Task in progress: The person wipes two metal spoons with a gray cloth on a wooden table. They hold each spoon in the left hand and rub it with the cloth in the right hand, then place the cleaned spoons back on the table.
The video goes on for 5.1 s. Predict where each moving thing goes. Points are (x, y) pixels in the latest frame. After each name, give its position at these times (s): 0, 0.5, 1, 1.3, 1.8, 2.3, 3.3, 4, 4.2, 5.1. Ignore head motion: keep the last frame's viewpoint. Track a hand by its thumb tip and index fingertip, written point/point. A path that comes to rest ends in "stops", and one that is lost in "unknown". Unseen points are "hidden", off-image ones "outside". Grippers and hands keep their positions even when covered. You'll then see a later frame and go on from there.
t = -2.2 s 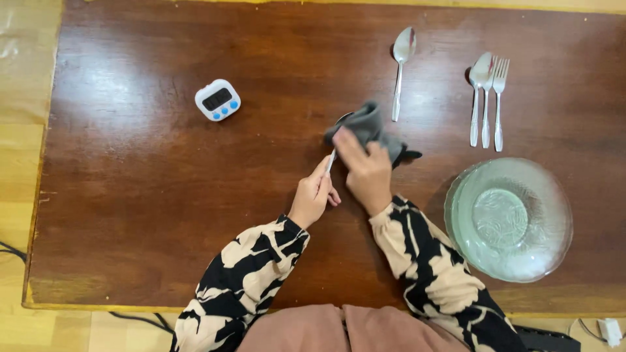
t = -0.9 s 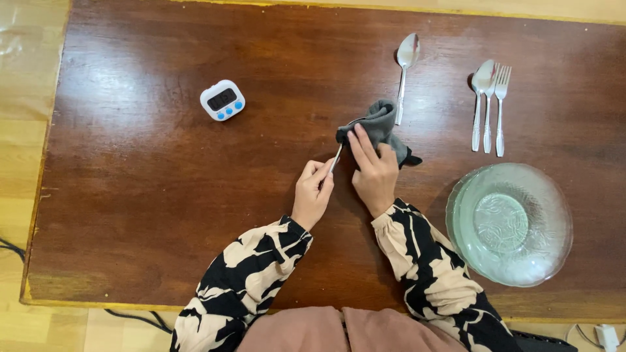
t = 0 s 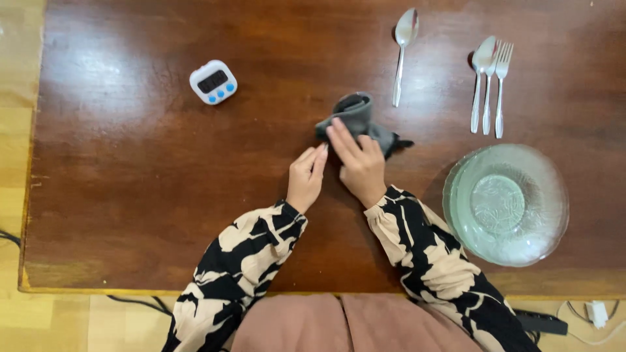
metal spoon: (326, 145) (329, 147) (340, 131) (341, 131) (345, 122) (349, 127) (341, 154) (330, 162) (320, 166) (319, 162)
gray cloth: (360, 123) (361, 127) (382, 112) (379, 114) (360, 141) (351, 149) (380, 133) (374, 132) stops
left hand: (322, 155)/(332, 143) (322, 155)/(333, 156) (328, 158)/(335, 144) (328, 157)/(336, 144) (324, 160)/(332, 170) (324, 163)/(326, 132) (325, 172)/(334, 165) (328, 166)/(336, 144) (323, 162)/(333, 141) (319, 161)/(329, 138)
right hand: (352, 148)/(330, 124) (351, 153)/(328, 133) (371, 139)/(350, 115) (369, 141)/(350, 116) (352, 165)/(327, 147) (345, 177)/(319, 165) (378, 152)/(357, 138) (363, 150)/(340, 134) (359, 155)/(334, 139) (359, 149)/(336, 134)

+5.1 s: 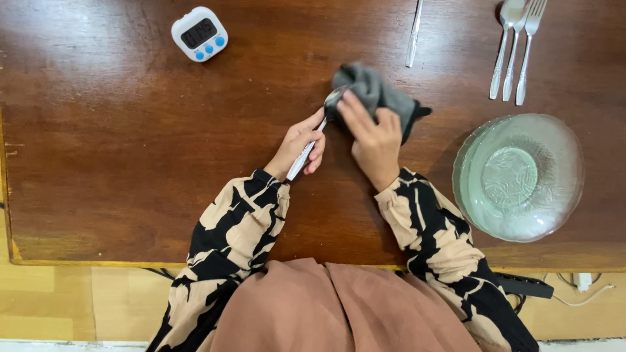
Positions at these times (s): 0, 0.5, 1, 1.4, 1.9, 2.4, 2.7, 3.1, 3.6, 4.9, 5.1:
gray cloth: (377, 98) (373, 98) (361, 94) (371, 91) (366, 96) (356, 101) (361, 93) (360, 91) (363, 95) (350, 101) (353, 89)
left hand: (317, 132)/(328, 105) (319, 135)/(329, 109) (319, 134)/(330, 110) (318, 138)/(330, 115) (318, 137)/(329, 118) (316, 135)/(329, 118) (317, 133)/(328, 114) (317, 134)/(329, 118) (318, 135)/(331, 114) (313, 132)/(326, 114) (314, 130)/(325, 120)
right hand: (362, 120)/(337, 102) (361, 122)/(334, 104) (354, 122)/(324, 107) (358, 119)/(329, 103) (356, 123)/(327, 103) (351, 124)/(323, 107) (352, 121)/(325, 102) (350, 121)/(321, 104) (353, 123)/(324, 105) (346, 127)/(317, 110) (343, 121)/(315, 103)

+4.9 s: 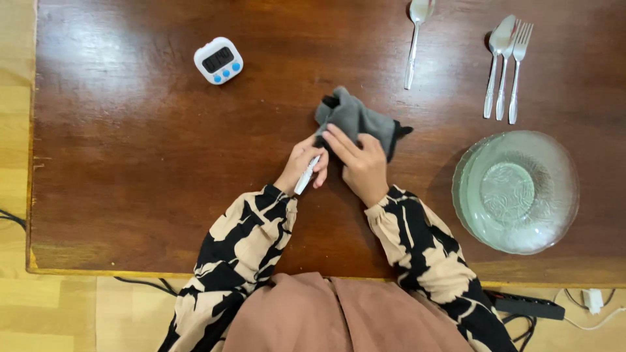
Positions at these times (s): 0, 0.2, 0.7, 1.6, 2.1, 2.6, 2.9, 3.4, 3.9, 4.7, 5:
metal spoon: (318, 156) (324, 144) (353, 156) (327, 160) (328, 144) (324, 142) (323, 140) (320, 152) (326, 144) stops
gray cloth: (357, 119) (360, 109) (367, 104) (361, 116) (367, 109) (363, 113) (364, 108) (359, 115) (363, 112) (368, 103) (367, 105)
left hand: (322, 148)/(333, 131) (322, 145)/(332, 137) (337, 155)/(344, 144) (332, 145)/(337, 138) (332, 146)/(333, 126) (324, 145)/(328, 116) (323, 143)/(328, 115) (324, 147)/(331, 127) (324, 146)/(331, 122) stops
right hand: (353, 143)/(327, 127) (350, 137)/(325, 121) (356, 130)/(339, 114) (354, 138)/(332, 126) (356, 132)/(336, 118) (356, 133)/(335, 119) (357, 131)/(333, 114) (350, 137)/(326, 124) (353, 135)/(329, 120) stops

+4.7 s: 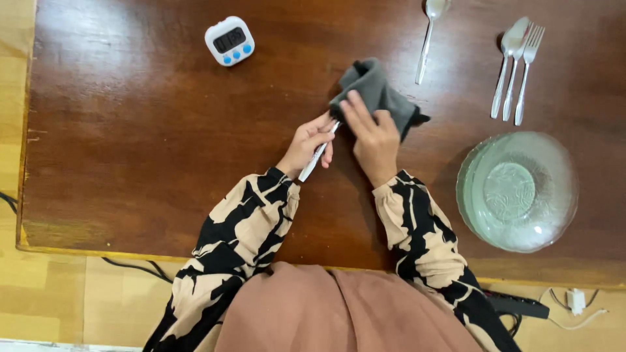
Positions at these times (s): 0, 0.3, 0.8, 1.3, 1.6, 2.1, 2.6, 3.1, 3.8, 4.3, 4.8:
gray cloth: (378, 96) (376, 98) (377, 104) (368, 112) (367, 112) (366, 107) (382, 98) (367, 117) (368, 123) (373, 119) (375, 118)
right hand: (362, 123)/(339, 107) (364, 126)/(339, 111) (366, 125)/(341, 109) (359, 130)/(335, 117) (361, 130)/(336, 117) (358, 130)/(334, 117) (369, 122)/(346, 106) (354, 139)/(333, 123) (364, 133)/(338, 116) (366, 134)/(339, 115) (367, 132)/(341, 112)

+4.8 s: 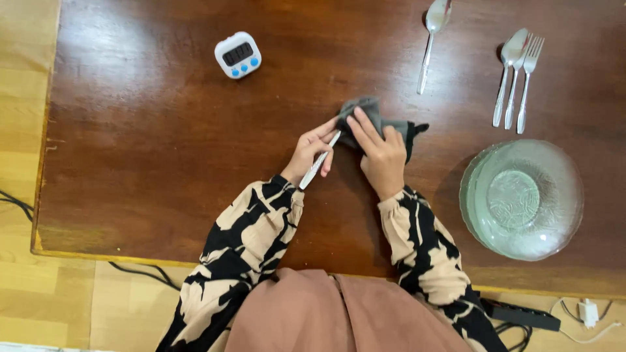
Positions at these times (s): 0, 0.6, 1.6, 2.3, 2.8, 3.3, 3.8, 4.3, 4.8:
gray cloth: (378, 125) (371, 132) (363, 134) (364, 126) (383, 107) (372, 121) (375, 108) (378, 111) (361, 135)
left hand: (326, 147)/(337, 115) (317, 122)/(340, 116) (292, 113)/(338, 111) (291, 111)/(337, 110) (325, 160)/(340, 110) (323, 163)/(338, 114) (320, 162)/(333, 114) (321, 162)/(335, 111) (301, 116)/(339, 115)
right hand: (370, 139)/(345, 120) (362, 145)/(335, 127) (344, 150)/(321, 140) (345, 143)/(324, 132) (362, 118)/(344, 105) (355, 132)/(338, 120) (358, 119)/(338, 107) (364, 123)/(339, 111) (350, 146)/(325, 139)

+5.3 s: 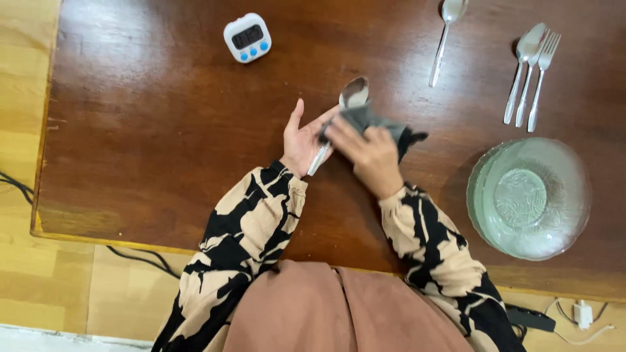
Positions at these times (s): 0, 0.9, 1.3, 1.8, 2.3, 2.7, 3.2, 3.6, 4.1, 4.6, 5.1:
gray cloth: (372, 124) (363, 132) (384, 103) (371, 117) (383, 112) (386, 112) (374, 123) (382, 107) (367, 119) (355, 143) (357, 135)
left hand: (296, 101)/(344, 105) (314, 114)/(336, 108) (337, 135)/(343, 110) (335, 125)/(352, 134) (337, 135)/(348, 116) (336, 138)/(347, 119) (338, 140)/(345, 114) (335, 139)/(343, 110) (301, 112)/(339, 104) (282, 98)/(339, 98) (326, 124)/(329, 96)
right hand: (348, 143)/(325, 132) (344, 140)/(325, 131) (382, 114)/(354, 99) (387, 124)/(367, 113) (388, 127)/(364, 114) (380, 125)/(357, 108) (365, 133)/(346, 121) (372, 122)/(351, 105) (348, 133)/(327, 121) (336, 156)/(313, 150) (334, 157)/(313, 150)

